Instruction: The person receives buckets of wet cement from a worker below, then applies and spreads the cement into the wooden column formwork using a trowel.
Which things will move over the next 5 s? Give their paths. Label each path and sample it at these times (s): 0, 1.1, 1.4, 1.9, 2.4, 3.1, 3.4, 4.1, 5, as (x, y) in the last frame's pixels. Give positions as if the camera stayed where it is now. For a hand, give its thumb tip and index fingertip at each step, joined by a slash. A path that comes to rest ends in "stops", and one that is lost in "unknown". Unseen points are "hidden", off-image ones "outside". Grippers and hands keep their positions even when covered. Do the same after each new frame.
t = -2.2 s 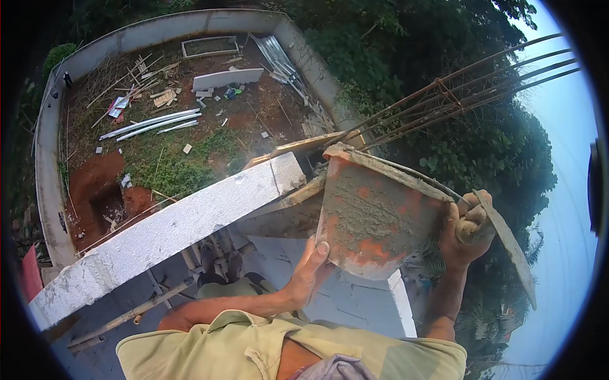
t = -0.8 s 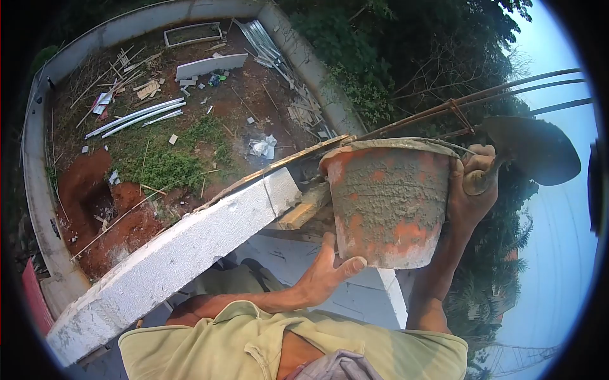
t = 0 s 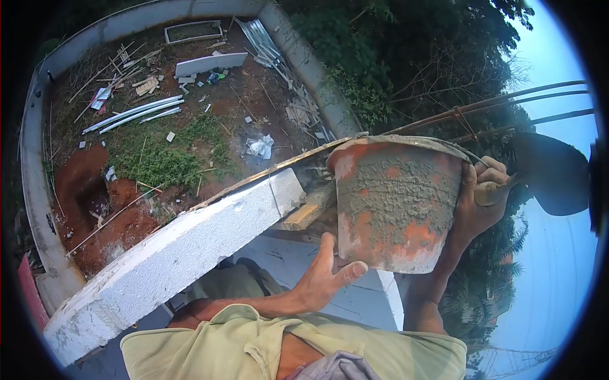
cement-crusted orange bucket: (396, 202) (391, 196) (392, 197) (411, 272) (363, 329) (254, 295) (262, 304) (288, 302) (261, 307)
wooden-handled metal trowel: (538, 177) (508, 150) (502, 142) (540, 246) (474, 278) (296, 290) (263, 296) (285, 314) (392, 219)
left hand: (360, 257)/(349, 238) (355, 258)/(339, 247) (353, 260)/(339, 243) (332, 280)/(334, 251) (269, 345)/(276, 321) (240, 296)/(227, 290) (251, 300)/(238, 294) (266, 307)/(262, 310) (239, 314)/(232, 310)
right hand: (461, 154)/(471, 170) (464, 162)/(474, 177) (461, 164)/(471, 180) (508, 262)/(506, 261) (425, 324)/(431, 313) (312, 310)/(313, 300) (284, 291)/(281, 281) (301, 315)/(298, 316) (399, 238)/(398, 226)

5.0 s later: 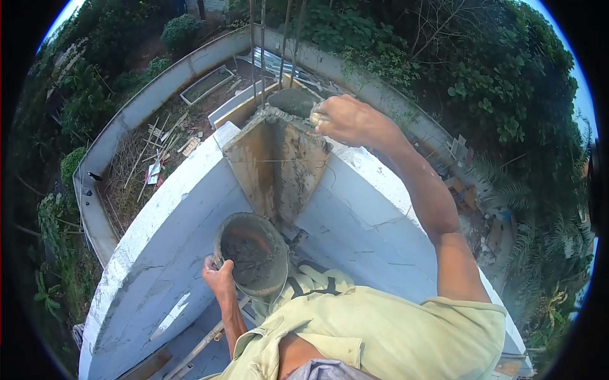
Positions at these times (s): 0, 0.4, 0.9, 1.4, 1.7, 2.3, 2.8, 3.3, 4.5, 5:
cement-crusted orange bucket: (251, 254) (252, 253) (273, 238) (281, 240) (268, 233) (246, 252) (249, 244) (269, 231) (253, 248) (243, 247)
wooden-handled metal trowel: (301, 104) (300, 94) (272, 248) (295, 253) (277, 257) (238, 119) (264, 228) (276, 247) (304, 97) (287, 100)
left hand: (227, 259)/(221, 256) (228, 258)/(223, 255) (251, 241)/(243, 244) (274, 252)/(265, 253) (241, 249)/(234, 249) (218, 266)/(212, 259) (222, 255)/(214, 254) (255, 240)/(245, 245) (226, 257)/(220, 254) (221, 253)/(215, 252)
right hand: (324, 119)/(329, 112) (329, 112)/(333, 107) (299, 244)/(293, 231) (311, 253)/(309, 253) (303, 258)/(295, 262) (255, 126)/(234, 125) (297, 244)/(283, 224) (299, 247)/(291, 229) (324, 135)/(324, 119) (326, 129)/(323, 110)

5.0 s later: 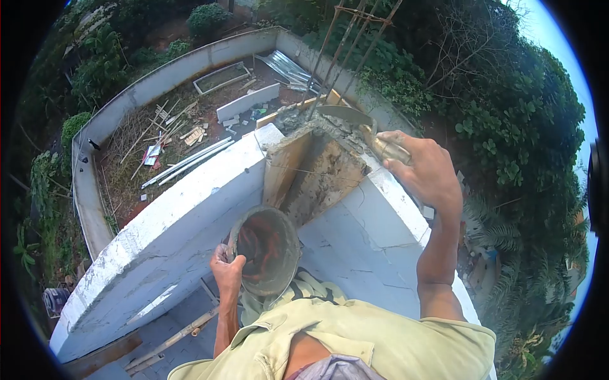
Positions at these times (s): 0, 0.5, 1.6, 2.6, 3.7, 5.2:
cement-crusted orange bucket: (264, 251) (266, 250) (270, 239) (303, 249) (258, 256) (248, 249)
wooden-handled metal trowel: (357, 123) (300, 116) (294, 226) (317, 271) (380, 152) (339, 122)
left hand: (239, 254)/(234, 252) (248, 251)/(239, 252) (250, 236)/(241, 237) (307, 270)/(297, 275) (236, 258)/(229, 256) (232, 249)/(223, 249)
right hand: (389, 158)/(385, 139) (327, 129)/(322, 124) (327, 253)/(315, 233) (326, 272)/(319, 270) (391, 179)/(391, 170) (371, 143)/(368, 126)

